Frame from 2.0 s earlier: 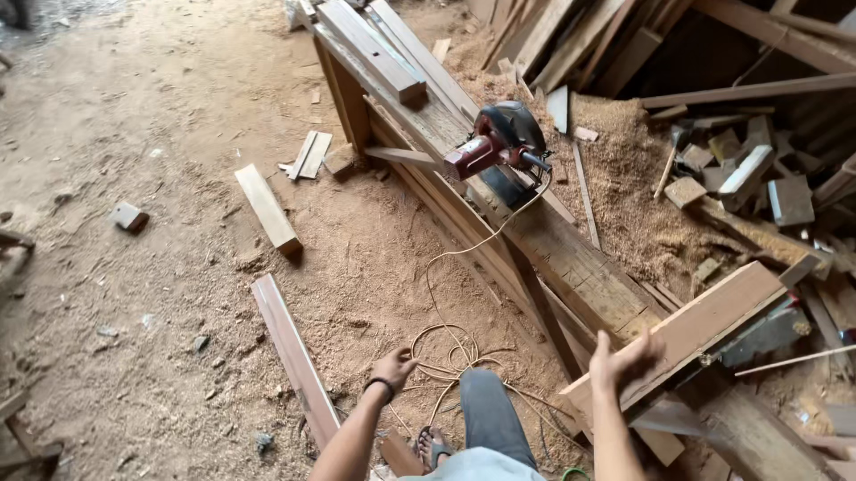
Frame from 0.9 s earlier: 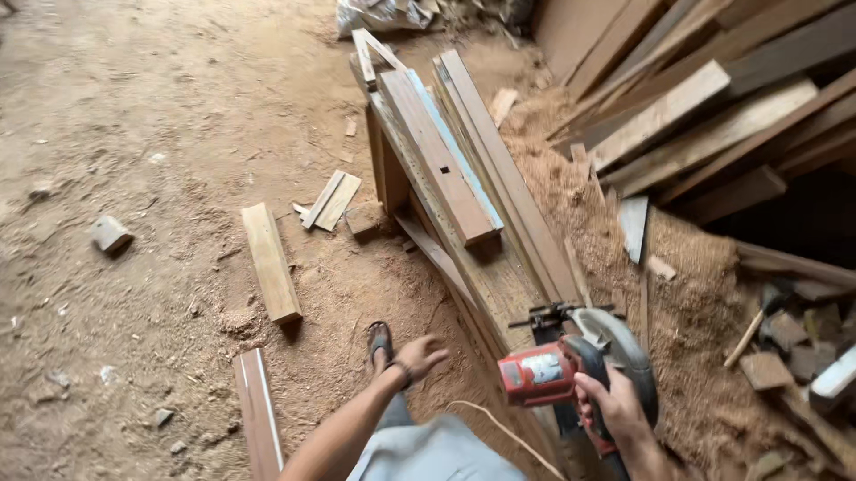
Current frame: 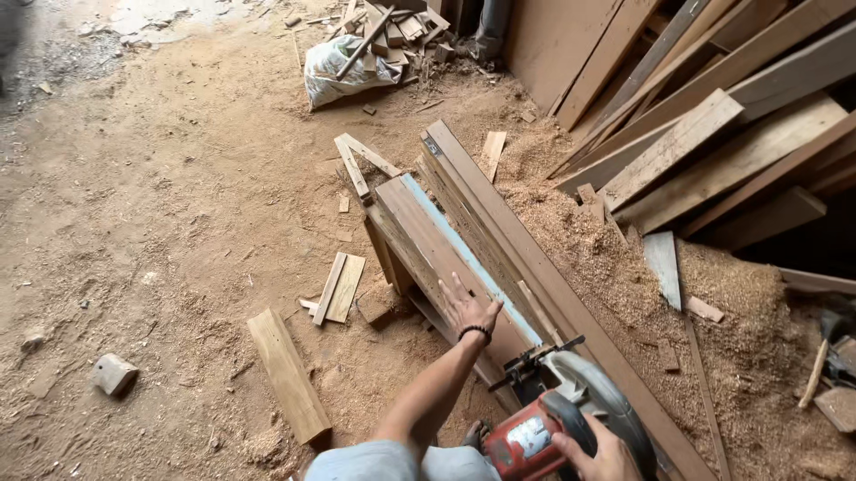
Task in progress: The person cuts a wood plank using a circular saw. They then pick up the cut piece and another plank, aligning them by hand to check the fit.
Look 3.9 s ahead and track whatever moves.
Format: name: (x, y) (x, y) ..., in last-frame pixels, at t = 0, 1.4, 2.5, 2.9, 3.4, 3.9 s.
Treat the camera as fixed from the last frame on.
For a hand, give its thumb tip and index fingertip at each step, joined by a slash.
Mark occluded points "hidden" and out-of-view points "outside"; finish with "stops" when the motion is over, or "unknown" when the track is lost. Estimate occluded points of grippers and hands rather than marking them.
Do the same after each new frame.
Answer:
red and grey circular saw: (568, 421) (582, 406) (562, 391) (556, 386) stops
blue-edged plank with square hole: (459, 274) (450, 254) stops
left hand: (502, 301)/(449, 273) (529, 380)/(512, 385) (523, 372)/(511, 358) (518, 356)/(501, 370) (507, 373)/(507, 380) (502, 372)/(503, 386)
right hand: (555, 437)/(556, 410) (568, 425)/(575, 417) (567, 420)/(571, 412) stops

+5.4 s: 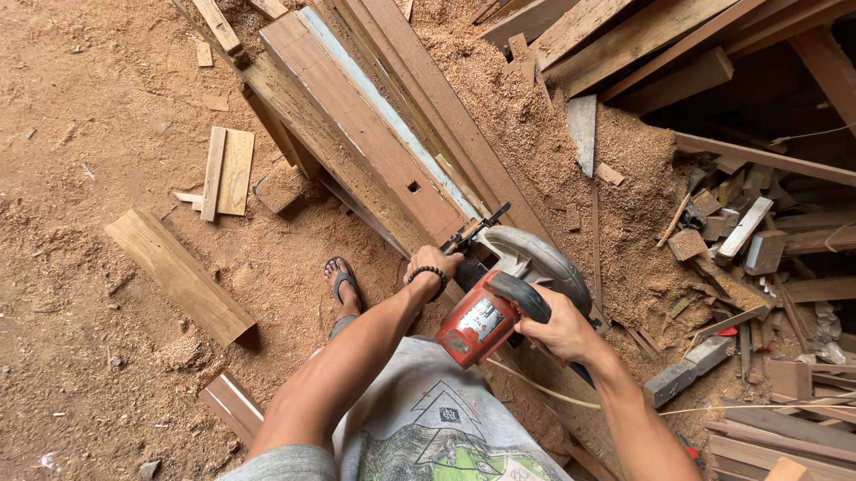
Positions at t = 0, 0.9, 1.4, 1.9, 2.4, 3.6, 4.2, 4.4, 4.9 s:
red and grey circular saw: (508, 294) (508, 295) (513, 296) (507, 292) (506, 292) (506, 290) (500, 285) (497, 280) (492, 274)
left hand: (466, 263)/(445, 268) (455, 273)/(445, 263) (454, 274)/(454, 277) (449, 272)/(450, 274) (449, 273)/(448, 272) (449, 272)/(447, 274) (444, 265)/(439, 267) (440, 262)/(435, 263) (433, 258)/(429, 258)
right hand: (518, 317)/(519, 312) (511, 323)/(516, 316) (519, 324)/(524, 318) (516, 317)/(520, 311) (514, 320)/(518, 314) (515, 324)/(517, 315) (508, 313)/(511, 307) (503, 304)/(507, 297) (494, 296)/(495, 282)

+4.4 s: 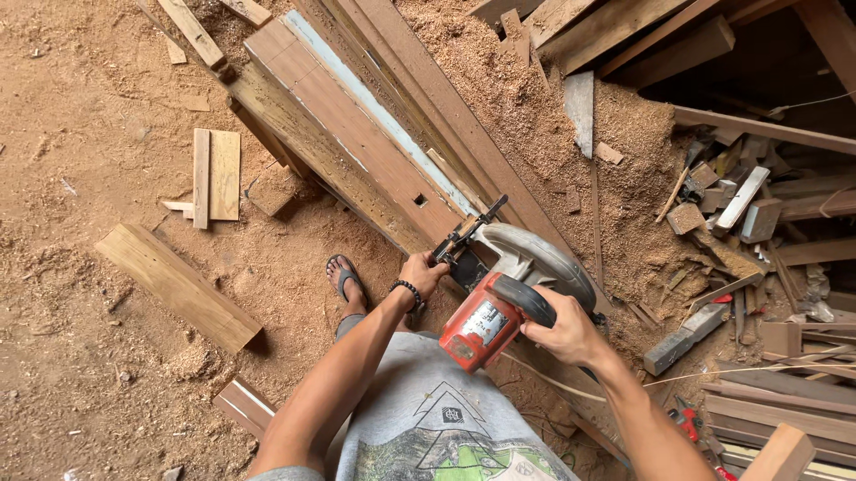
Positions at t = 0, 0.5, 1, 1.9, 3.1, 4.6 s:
red and grey circular saw: (511, 291) (505, 285) (524, 310) (505, 284) (480, 263) (407, 201)
left hand: (448, 269)/(443, 270) (441, 266)/(437, 265) (464, 287)/(459, 286) (448, 267)/(441, 269) (423, 248)/(416, 250) (343, 194)/(340, 194)
right hand: (522, 324)/(526, 317) (514, 317)/(513, 302) (541, 345)/(537, 330) (508, 315)/(514, 318) (486, 286)/(494, 287) (394, 204)/(404, 201)

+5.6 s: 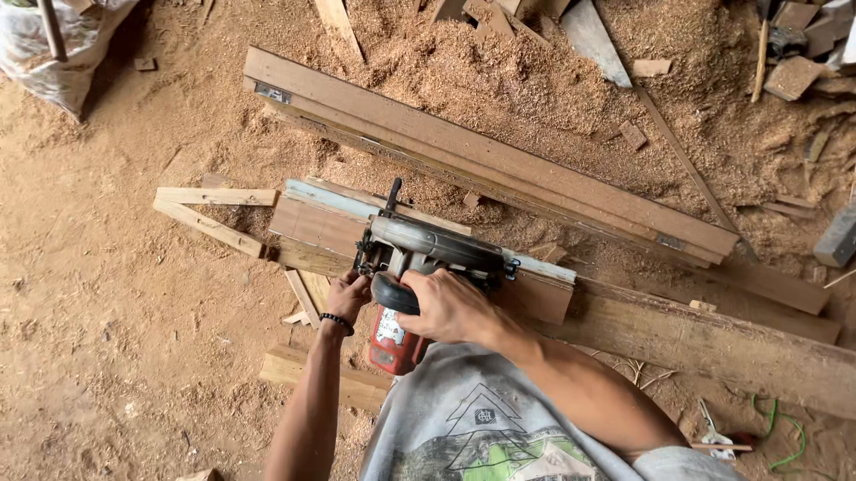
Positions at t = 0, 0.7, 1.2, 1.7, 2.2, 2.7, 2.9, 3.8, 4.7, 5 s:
red and grey circular saw: (421, 271) (375, 257) (345, 248) (326, 246) (310, 242) (286, 232) (278, 232) (269, 225) (588, 304) (697, 342)
left hand: (372, 279)/(368, 277) (343, 266)/(337, 270) (315, 259)/(310, 258) (303, 258)/(296, 258) (287, 255)/(286, 246) (261, 247)/(256, 253) (254, 243)/(251, 249) (241, 227)/(236, 230) (393, 275)/(396, 272) (441, 256)/(381, 260)
right hand: (395, 313)/(412, 302) (337, 298)/(354, 287) (293, 281)/(313, 276) (270, 278)/(290, 271) (232, 267)/(258, 260) (208, 259)/(232, 250) (199, 258)/(220, 249) (211, 260)/(228, 248) (596, 351)/(597, 322) (696, 379)/(695, 350)

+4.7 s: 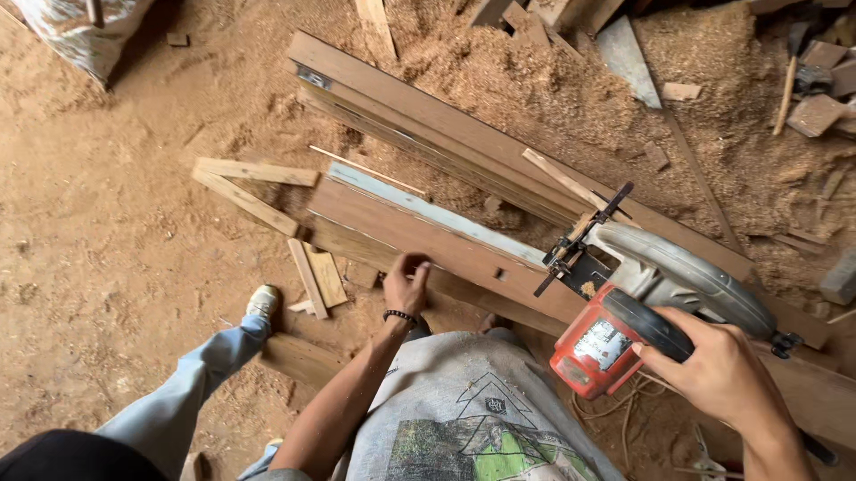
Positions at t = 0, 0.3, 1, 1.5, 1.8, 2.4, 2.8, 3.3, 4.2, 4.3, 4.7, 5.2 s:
red and grey circular saw: (642, 301) (714, 338) (709, 335) (709, 332) (710, 336) (725, 332) stops
blue-edged plank with square hole: (441, 243) (463, 248) (463, 269) (464, 271) (460, 273) (458, 274) (485, 275) (490, 279) (461, 250) (465, 249) (497, 216) outside
left hand: (427, 262)/(429, 259) (478, 246)/(417, 246) (477, 256)/(410, 266) (476, 262)/(409, 267) (474, 264)/(410, 271) (466, 264)/(415, 270) (468, 263)/(436, 260) (463, 278)/(435, 272) (478, 261)/(436, 253) (489, 270)/(442, 258) (526, 269)/(506, 239) outside
right hand: (646, 349)/(647, 321) (741, 387)/(739, 360) (752, 393)/(738, 365) (750, 395)/(736, 370) (734, 387)/(735, 343) (545, 310)/(557, 292) (590, 329)/(600, 301) (593, 348)/(603, 311) (591, 325)/(583, 296) (588, 322)/(583, 298) (590, 346)/(596, 327) (794, 435)/(786, 414)

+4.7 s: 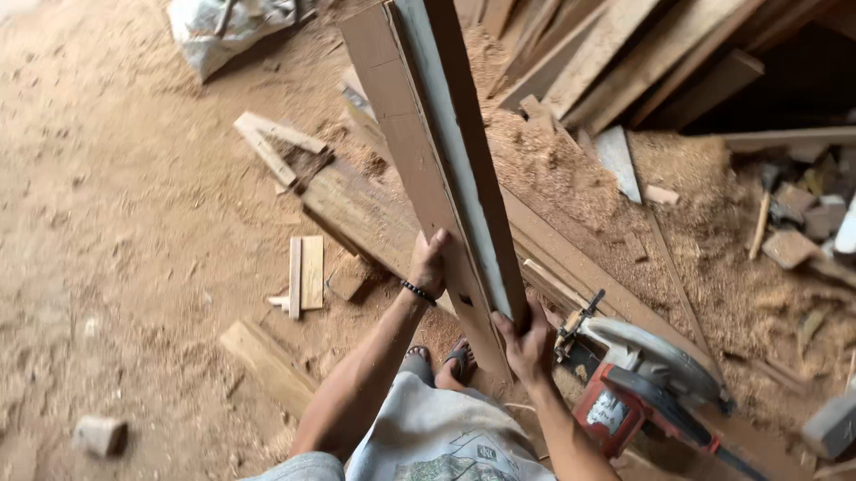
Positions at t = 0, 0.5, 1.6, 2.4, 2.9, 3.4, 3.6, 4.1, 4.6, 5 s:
blue-edged plank with square hole: (439, 180) (703, 321) outside outside outside hidden hidden hidden hidden hidden
plank with chipped blue edge: hidden outside outside outside (716, 274) (449, 242) (416, 256) (409, 265) (455, 283) (421, 251)
left hand: (448, 221)/(446, 210) (705, 354)/(705, 279) outside outside (730, 329)/(715, 306) (429, 253)/(421, 243) (397, 266)/(387, 257) (413, 278)/(364, 268) (459, 260)/(402, 253) (428, 227)/(373, 235)
right hand: (493, 312)/(509, 311) (659, 435)/(663, 426) outside outside (749, 465)/outside (532, 328)/(539, 308) (489, 313)/(498, 299) (473, 334)/(493, 305) (506, 318)/(508, 307) (627, 359)/(632, 340)

